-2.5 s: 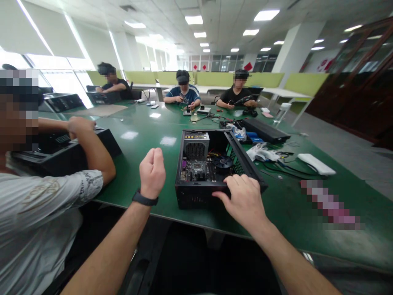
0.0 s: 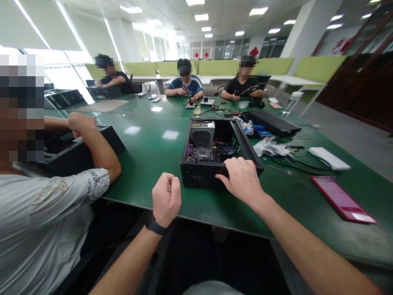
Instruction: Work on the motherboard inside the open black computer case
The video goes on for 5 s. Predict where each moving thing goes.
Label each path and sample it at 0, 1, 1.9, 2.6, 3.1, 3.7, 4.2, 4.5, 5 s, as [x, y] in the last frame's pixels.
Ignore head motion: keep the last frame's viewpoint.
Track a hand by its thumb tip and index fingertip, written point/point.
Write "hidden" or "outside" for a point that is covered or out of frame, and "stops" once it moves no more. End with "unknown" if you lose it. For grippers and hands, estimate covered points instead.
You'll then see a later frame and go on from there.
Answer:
open black computer case: [218, 153] [236, 187] stops
left hand: [175, 179]/[176, 186] [209, 187]/[210, 179] stops
right hand: [219, 174]/[227, 170] [245, 240]/[249, 233] [245, 239]/[249, 234] [245, 242]/[247, 233] [244, 242]/[247, 233] [244, 240]/[248, 231] [245, 240]/[249, 233] [245, 240]/[249, 232] [242, 240]/[247, 222]

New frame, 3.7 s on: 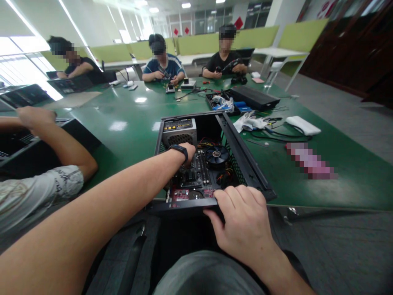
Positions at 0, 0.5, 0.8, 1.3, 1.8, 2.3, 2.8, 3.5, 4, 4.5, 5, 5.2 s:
right hand: [211, 207]/[215, 199] [212, 208]/[216, 201] [211, 207]/[215, 200] [210, 208]/[214, 192] stops

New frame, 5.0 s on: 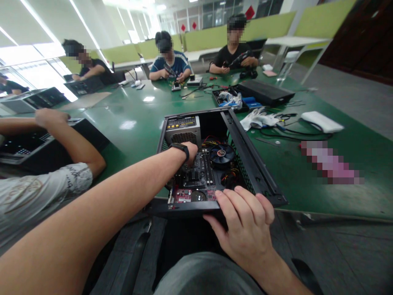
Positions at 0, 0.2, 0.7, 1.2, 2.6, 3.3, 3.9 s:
right hand: [210, 212]/[217, 192] [209, 212]/[217, 193] [210, 212]/[218, 193] [210, 212]/[218, 193] [236, 218]/[279, 251] [220, 222]/[226, 200] [217, 217]/[224, 195]

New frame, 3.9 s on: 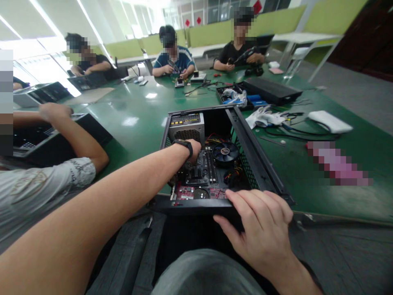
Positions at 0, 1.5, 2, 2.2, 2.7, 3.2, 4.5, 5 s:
open black computer case: [214, 159] [214, 159] [214, 157] [209, 148] [199, 111] [202, 116] [215, 165] [215, 165]
left hand: [193, 165]/[193, 156] [193, 166]/[195, 156] [203, 159]/[198, 150] [197, 136]/[191, 135] [176, 113]/[174, 115] [175, 115]/[173, 115] [192, 168]/[195, 160] [190, 172]/[196, 160]
right hand: [221, 215]/[229, 194] [218, 210]/[228, 193] [212, 201]/[225, 190] [207, 172]/[220, 163] [199, 112]/[206, 105] [198, 123]/[206, 116] [223, 219]/[231, 209] [224, 221]/[231, 209]

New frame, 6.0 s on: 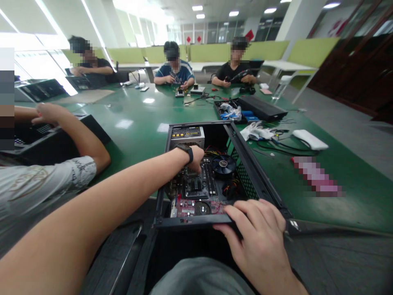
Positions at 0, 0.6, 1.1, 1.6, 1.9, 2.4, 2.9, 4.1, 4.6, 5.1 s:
open black computer case: [213, 172] [202, 131] [196, 117] [203, 136] [210, 158] [213, 169] [214, 169] stops
left hand: [198, 173]/[196, 165] [190, 125]/[185, 119] [180, 127]/[179, 127] [196, 117]/[193, 124] [201, 149]/[196, 144] [189, 176]/[195, 167] stops
right hand: [221, 221]/[224, 210] [201, 139]/[208, 134] [200, 123]/[204, 116] [201, 149]/[207, 146] [213, 190]/[218, 184] [222, 217]/[226, 210] stops

